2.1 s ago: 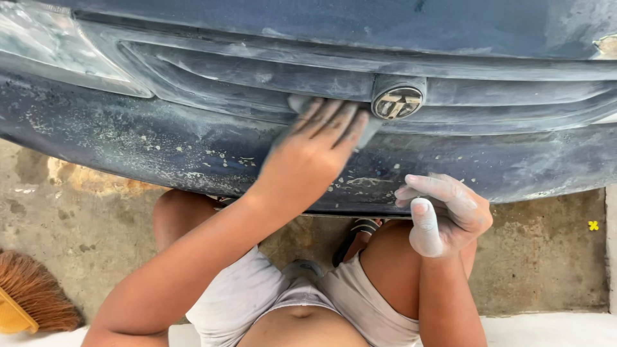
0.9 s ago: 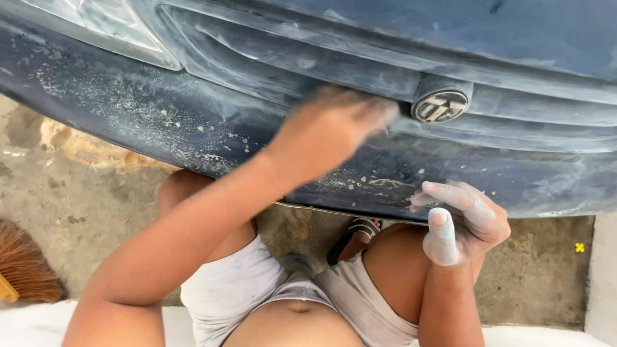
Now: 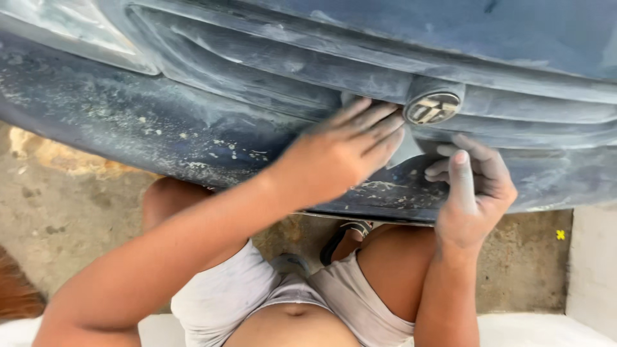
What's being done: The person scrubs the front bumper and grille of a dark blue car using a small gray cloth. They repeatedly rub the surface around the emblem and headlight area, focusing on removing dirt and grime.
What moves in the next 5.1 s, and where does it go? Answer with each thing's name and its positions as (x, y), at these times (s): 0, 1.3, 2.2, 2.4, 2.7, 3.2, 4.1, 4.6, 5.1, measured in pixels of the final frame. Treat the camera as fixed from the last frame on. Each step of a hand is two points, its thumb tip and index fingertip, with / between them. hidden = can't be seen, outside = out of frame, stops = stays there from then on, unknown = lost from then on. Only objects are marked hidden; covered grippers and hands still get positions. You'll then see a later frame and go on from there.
small gray sanding cloth: (386, 135) (362, 112) (394, 137) (323, 117) (339, 120) (392, 129) (390, 128) (374, 125) (340, 117)
left hand: (374, 151)/(400, 138) (336, 120)/(362, 102) (387, 147)/(407, 131) (307, 123)/(333, 107) (315, 126)/(352, 109) (376, 135)/(395, 118) (363, 133)/(386, 116) (353, 126)/(376, 116) (331, 130)/(357, 108)
right hand: (462, 150)/(455, 140) (469, 159)/(456, 154) (457, 170)/(444, 163) (488, 165)/(463, 166) (479, 172)/(462, 169) (475, 194)/(456, 174) (469, 206)/(452, 179) (487, 212)/(459, 178) (476, 199)/(458, 179)

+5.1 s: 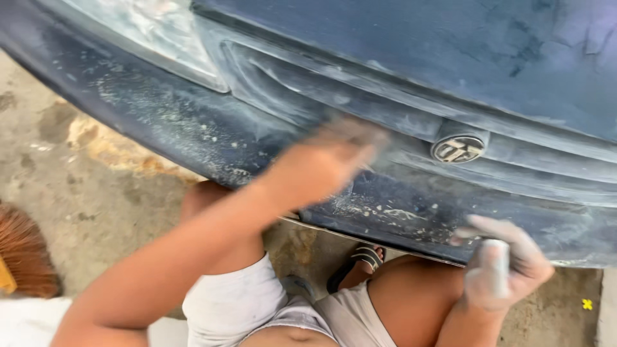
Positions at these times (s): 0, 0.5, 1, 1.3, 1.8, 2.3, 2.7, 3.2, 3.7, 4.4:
small gray sanding cloth: (371, 147) (326, 131) (278, 135) (345, 115) (403, 140) (298, 85) (509, 219) outside outside (608, 215)
left hand: (361, 157)/(387, 140) (321, 156)/(354, 131) (245, 162)/(278, 129) (326, 124)/(367, 105) (376, 153)/(419, 141) (288, 99)/(304, 84) (482, 236)/(518, 205) (535, 241)/(581, 225) (526, 198)/(577, 175) (518, 199)/(594, 171)
right hand: (492, 237)/(475, 217) (501, 226)/(474, 203) (507, 219)/(485, 207) (504, 220)/(480, 206) (475, 219)/(461, 208) (535, 224)/(500, 201) (494, 248)/(530, 195) outside (586, 194)/outside (592, 200)/(610, 205)

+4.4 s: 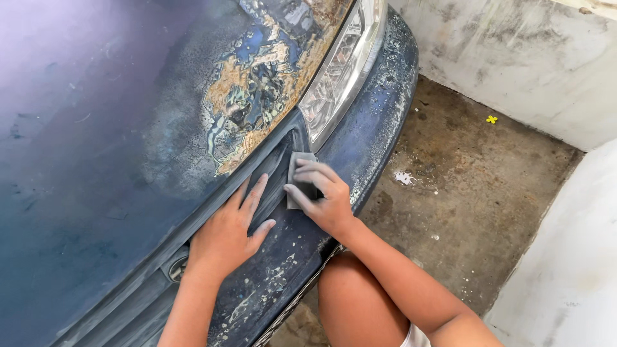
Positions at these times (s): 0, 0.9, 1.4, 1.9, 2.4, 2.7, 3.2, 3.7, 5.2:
small gray sanding cloth: (301, 179) (313, 159) (303, 138) (305, 122) (309, 134) (307, 133) (313, 109) (309, 126) (316, 110)
left hand: (270, 223)/(265, 177) (268, 224)/(267, 180) (268, 226)/(267, 180) (266, 225)/(268, 179) (268, 224)/(269, 177) (269, 222)/(274, 178) (273, 229)/(264, 175) (277, 221)/(266, 168) (279, 216)/(269, 166)
right hand: (285, 185)/(292, 177) (306, 145)/(315, 145) (296, 121)/(316, 138) (306, 101)/(318, 125) (311, 114)/(320, 135) (306, 118)/(316, 135) (311, 94)/(318, 114) (311, 121)/(317, 132) (321, 100)/(321, 118)

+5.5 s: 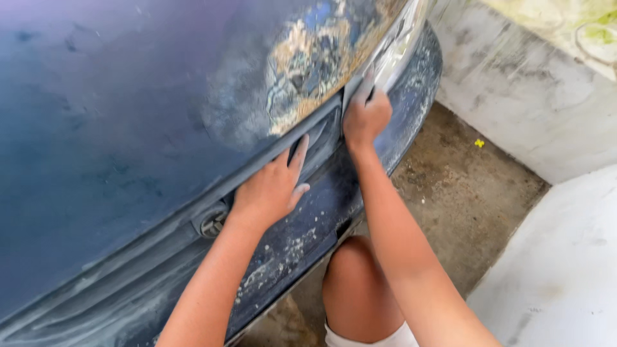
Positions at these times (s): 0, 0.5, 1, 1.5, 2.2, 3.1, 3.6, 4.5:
small gray sanding cloth: (355, 91) (351, 92) (345, 101) (338, 116) (348, 94) (349, 96) (356, 89) (416, 135)
left hand: (305, 187)/(308, 135) (304, 189)/(306, 137) (306, 184)/(307, 135) (308, 185)/(310, 131) (308, 185)/(311, 130) (307, 189)/(307, 135) (308, 188)/(307, 138) (316, 193)/(312, 139)
right hand: (365, 83)/(359, 101) (355, 87)/(354, 102) (358, 83)/(353, 107) (351, 95)/(344, 122) (360, 73)/(352, 103) (353, 95)/(354, 105) (375, 73)/(367, 106) (420, 95)/(383, 112)

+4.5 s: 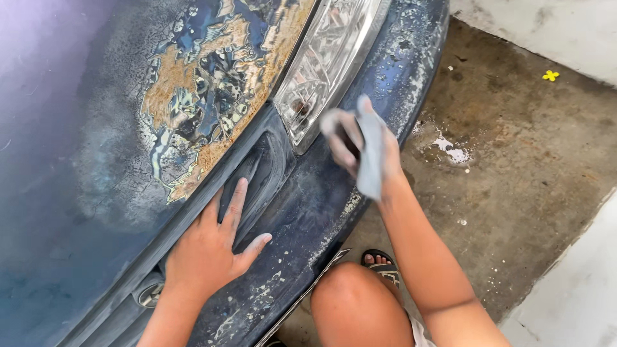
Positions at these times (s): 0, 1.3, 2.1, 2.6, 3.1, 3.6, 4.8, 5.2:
small gray sanding cloth: (370, 154) (321, 181) (252, 174) (254, 157) (261, 148) (274, 172) (302, 144) (300, 130)
left hand: (268, 237)/(243, 180) (272, 239)/(247, 180) (285, 187)/(287, 160) (285, 164)/(289, 137) (288, 155)/(294, 130) (300, 187)/(307, 161) (291, 194)/(281, 157) (283, 195)/(275, 160)
right hand: (363, 98)/(323, 128) (322, 139)/(344, 152) (290, 150)/(285, 148) (319, 113)/(306, 124) (321, 115)/(308, 126) (320, 117)/(311, 127) (293, 115)/(300, 122) (287, 101)/(311, 122)

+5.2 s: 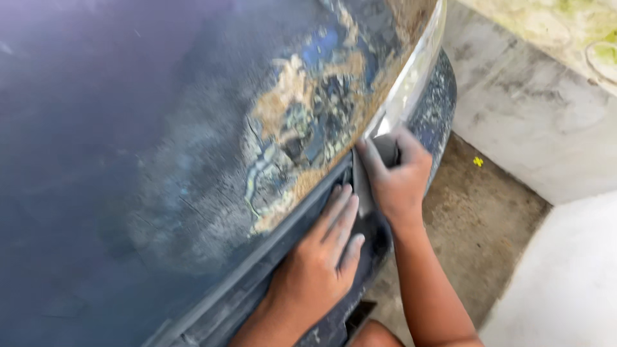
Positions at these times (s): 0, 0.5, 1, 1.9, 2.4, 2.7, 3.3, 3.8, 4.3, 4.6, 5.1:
small gray sanding cloth: (369, 170) (370, 175) (370, 180) (369, 174) (367, 181) (367, 188) (388, 187) (372, 174) (364, 183) (373, 174) (371, 177)
left hand: (360, 236)/(357, 197) (357, 239)/(356, 200) (358, 240)/(355, 200) (360, 242)/(356, 202) (356, 240)/(357, 201) (356, 237)/(356, 201) (359, 239)/(356, 202) (359, 236)/(357, 202) (357, 236)/(343, 198) stops
right hand: (362, 138)/(386, 164) (364, 142)/(386, 165) (363, 145)/(387, 171) (364, 139)/(385, 165) (369, 147)/(389, 173) (367, 150)/(385, 175) (396, 166)/(394, 167) (363, 144)/(387, 172) (350, 156)/(367, 180) (361, 146)/(370, 165) (358, 149)/(367, 176)

